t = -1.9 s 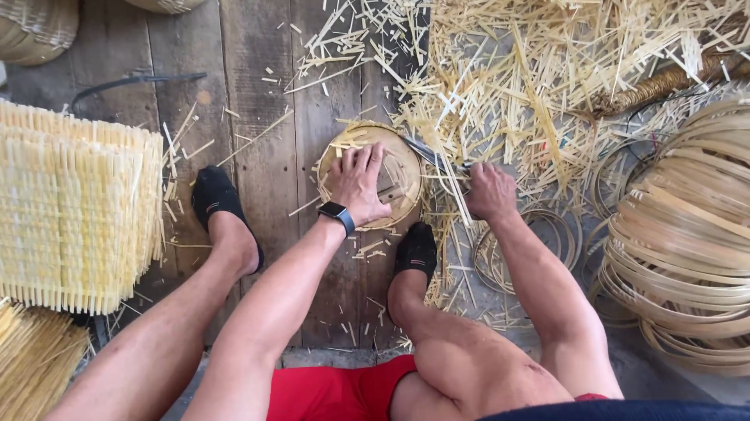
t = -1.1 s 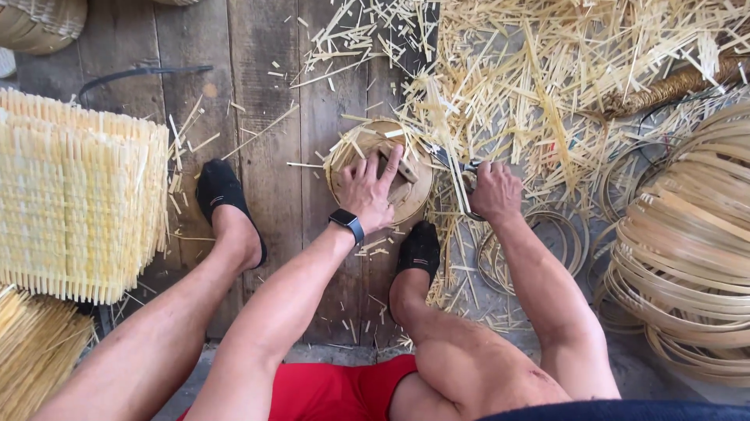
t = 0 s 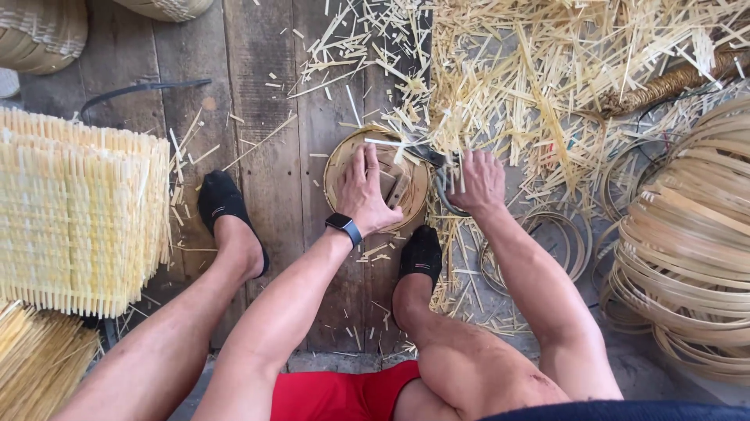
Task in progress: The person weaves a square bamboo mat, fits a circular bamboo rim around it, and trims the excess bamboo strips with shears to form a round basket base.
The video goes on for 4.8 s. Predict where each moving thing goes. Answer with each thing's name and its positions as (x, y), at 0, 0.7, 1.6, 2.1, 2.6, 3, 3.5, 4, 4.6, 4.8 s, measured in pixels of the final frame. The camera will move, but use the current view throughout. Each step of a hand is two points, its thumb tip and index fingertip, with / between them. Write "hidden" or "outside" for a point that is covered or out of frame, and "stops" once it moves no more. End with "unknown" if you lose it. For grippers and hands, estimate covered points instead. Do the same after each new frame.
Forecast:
large metal shears: (438, 163) (420, 170) (467, 161) (459, 165) (463, 167) (457, 176) (456, 169) (509, 153) (502, 150) (502, 150)
round wooden mold with handle: (379, 180) (370, 184) (389, 179) (385, 182) (383, 184) (387, 188) (386, 186) (382, 187) (382, 195) (380, 189)
round woven bamboo tray: (377, 180) (369, 184) (388, 179) (384, 182) (383, 184) (387, 188) (386, 186) (382, 187) (382, 195) (380, 189)
left hand: (397, 208)/(368, 139) (380, 219)/(392, 157) (386, 215)/(413, 161) (381, 222)/(415, 165) (390, 224)/(415, 157) (403, 226)/(411, 156) (394, 228)/(416, 162) (391, 139)/(381, 124) (378, 138)/(368, 127) (337, 171)/(330, 168)
right hand: (447, 178)/(473, 155) (455, 192)/(472, 169) (462, 189)/(475, 162) (467, 195)/(488, 168) (468, 192)/(484, 185) (469, 201)/(486, 187) (474, 187)/(484, 174) (475, 190)/(481, 189) (439, 177)/(435, 185) (436, 191)/(432, 198)

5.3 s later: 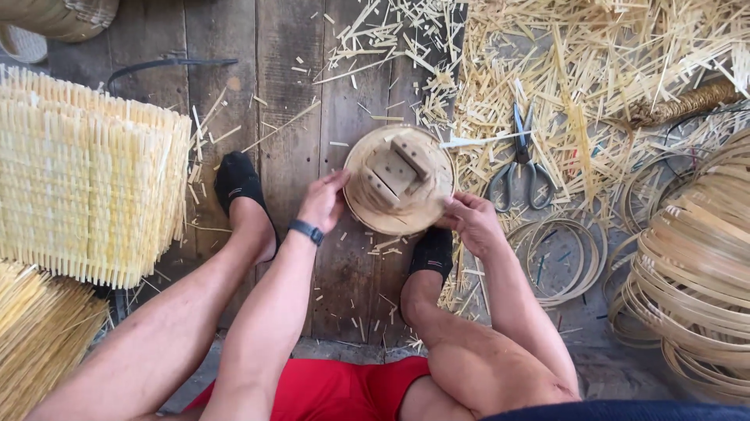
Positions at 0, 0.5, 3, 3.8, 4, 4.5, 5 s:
round wooden mold with handle: (398, 179) (390, 178) (506, 166) (385, 155) (379, 152) hidden hidden
square woven bamboo mat: (82, 185) (82, 185) (82, 185) (43, 166) (50, 167) (339, 151) (380, 154)
left hand: (350, 181)/(354, 176) (358, 198)/(360, 188) outside (157, 189)/(43, 136) (114, 202)/(90, 187) (362, 248)/(370, 229) (320, 170)/(314, 165)
right hand: (447, 199)/(440, 201) (433, 198)/(447, 193) (524, 180)/(527, 145) (428, 174)/(420, 170) (415, 181)/(407, 181) (451, 170)/(427, 173) (414, 189)/(423, 174)

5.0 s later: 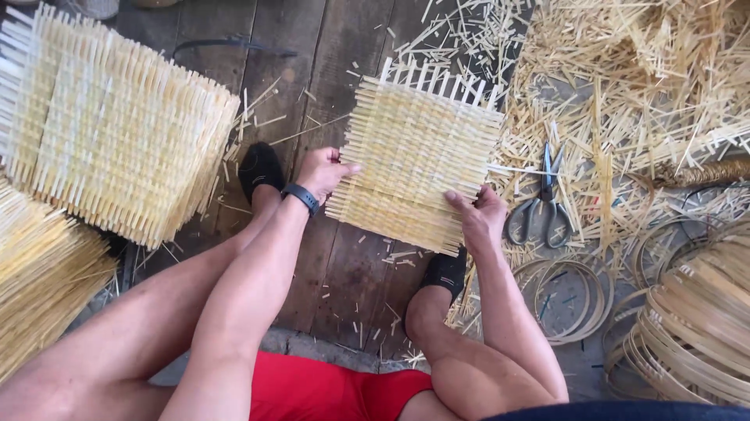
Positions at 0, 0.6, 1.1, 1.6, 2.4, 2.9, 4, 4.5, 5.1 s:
square woven bamboo mat: (416, 158) (422, 150) (430, 140) (422, 158) (422, 158) (422, 158) (422, 158) (428, 142) (412, 162)
thin bamboo rim hoop: hidden hidden (577, 298) (592, 219) (453, 190) (412, 165) (411, 181) (420, 157) (413, 164)
left hand: (357, 163)/(351, 158) (395, 221)/(427, 177) (409, 221)/(439, 175) (517, 169)/(538, 179) (386, 109)/(377, 136) (361, 145)/(359, 139) (360, 163)/(355, 159) (419, 119)/(418, 99) (418, 105)/(420, 107)
right hand: (448, 192)/(457, 181) (457, 191)/(472, 180) (548, 316)/(559, 312) (556, 290)/(562, 276) (567, 164)/(547, 201) (469, 177)/(477, 166) (468, 186)/(475, 181) (376, 214)/(387, 175) (438, 115)/(439, 107)

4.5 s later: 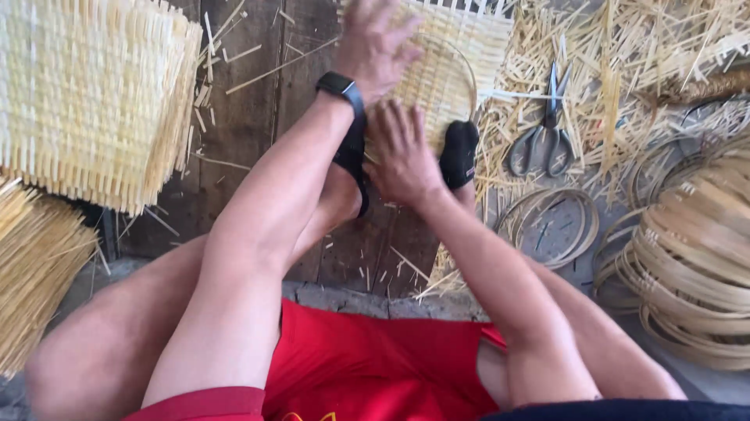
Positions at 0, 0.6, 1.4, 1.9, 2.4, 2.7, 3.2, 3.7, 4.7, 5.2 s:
large metal shears: (548, 123) (548, 123) (548, 123) (548, 123) (527, 123) (524, 132) (508, 186) (494, 154) (476, 117) (484, 114)
round wooden mold with handle: hidden hidden hidden hidden (391, 137) (400, 118) (418, 130) (420, 129) (424, 128) (425, 124)
square woven bamboo mat: (428, 76) (409, 102) (407, 124) (408, 117) (393, 133) (401, 115) (421, 132) (421, 132) (422, 133) (421, 121)
thin bamboo rim hoop: (420, 96) (410, 104) (408, 121) (408, 118) (392, 136) (400, 118) (418, 130) (420, 129) (424, 128) (425, 124)
left hand: (416, 47)/(415, 21) (413, 29)/(415, 32) (382, 50)/(378, 71) (420, 89)/(380, 76) (349, 177)/(359, 166) (429, 135)/(382, 86) (424, 166)/(437, 133) (433, 163)/(433, 92) (407, 163)/(458, 112) (461, 132)/(436, 83)
right hand: (372, 166)/(382, 119) (440, 41)/(441, 31) (397, 37)/(422, 52) (553, 83)/(568, 77) (511, 173)/(534, 161) (508, 164)/(522, 154) (492, 205)/(509, 199) (500, 166)/(520, 161) (491, 137)/(519, 123) (497, 138)/(520, 124)

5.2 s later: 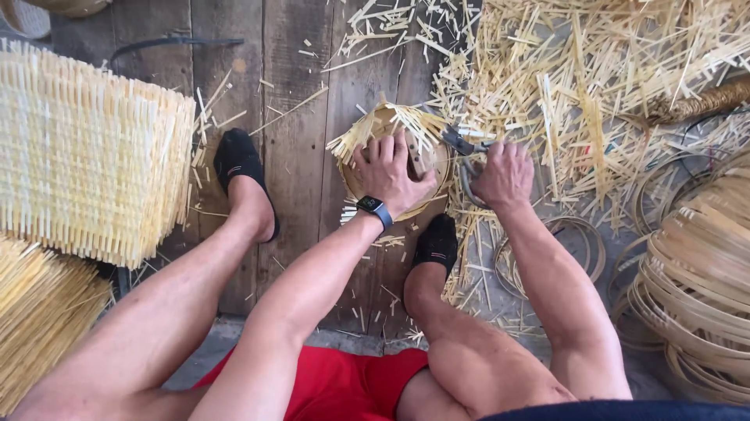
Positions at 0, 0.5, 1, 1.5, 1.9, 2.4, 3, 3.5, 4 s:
large metal shears: (464, 147) (481, 163) (486, 182) (471, 158) (466, 157) (464, 153) (476, 161) (467, 162) (490, 156)
left hand: (429, 171)/(399, 129) (414, 198)/(422, 150) (429, 195)/(386, 131) (410, 211)/(414, 139) (388, 208)/(424, 145) (420, 191)/(408, 129) (425, 196)/(415, 139) (414, 218)/(428, 167) (409, 214)/(425, 192)
right hand: (475, 171)/(497, 156) (485, 169)/(509, 164) (488, 200)/(521, 187) (476, 181)/(508, 162) (475, 177)/(500, 161) (474, 176)/(498, 158) (489, 171)/(507, 163) (473, 183)/(505, 165) (494, 169)/(508, 168)

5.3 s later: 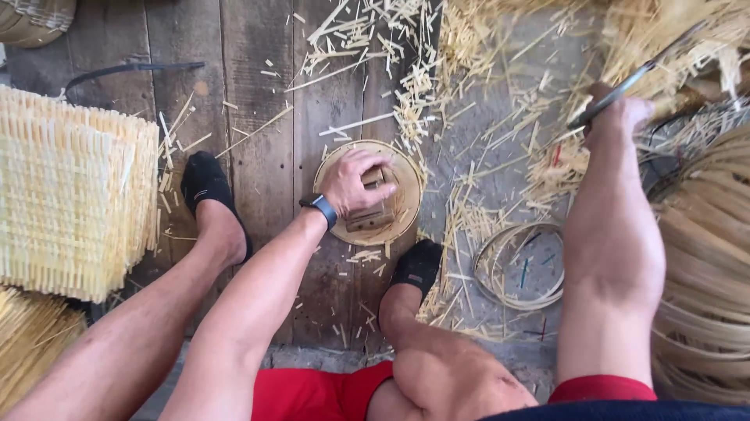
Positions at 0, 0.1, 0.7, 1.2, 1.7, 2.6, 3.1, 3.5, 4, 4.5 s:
large metal shears: (633, 80) (603, 83) (459, 149) stops
round wooden mold with handle: (369, 193) (370, 190) (370, 196) (369, 192) (379, 186) (393, 171) (484, 168) (486, 162) (487, 163) (492, 159)
square woven bamboo mat: (369, 193) (370, 190) (370, 196) (371, 191) (380, 189) (382, 148) (339, 151) (358, 109) hidden hidden
thin bamboo rim hoop: (369, 193) (370, 190) (370, 196) (371, 191) (380, 189) (385, 152) (339, 151) (358, 109) hidden hidden
pile of bamboo offcuts: (656, 58) (660, 56) (578, 78) stops
left hand: (391, 188)/(389, 163) (383, 167)/(374, 146) (399, 150)/(388, 145) (331, 153)/(327, 151) (332, 164)/(336, 166) (352, 168)/(355, 144) (324, 143)/(306, 128) (340, 183)/(355, 161) outside outside
right hand: (591, 92)/(612, 99) (571, 121)/(589, 119) (414, 189)/(416, 192) (417, 204)/(426, 202) (426, 209)/(425, 204) (385, 189)/(428, 163) (477, 177)/(526, 156) (474, 168)/(531, 137) (475, 171)/(533, 138) (480, 167)/(539, 131)

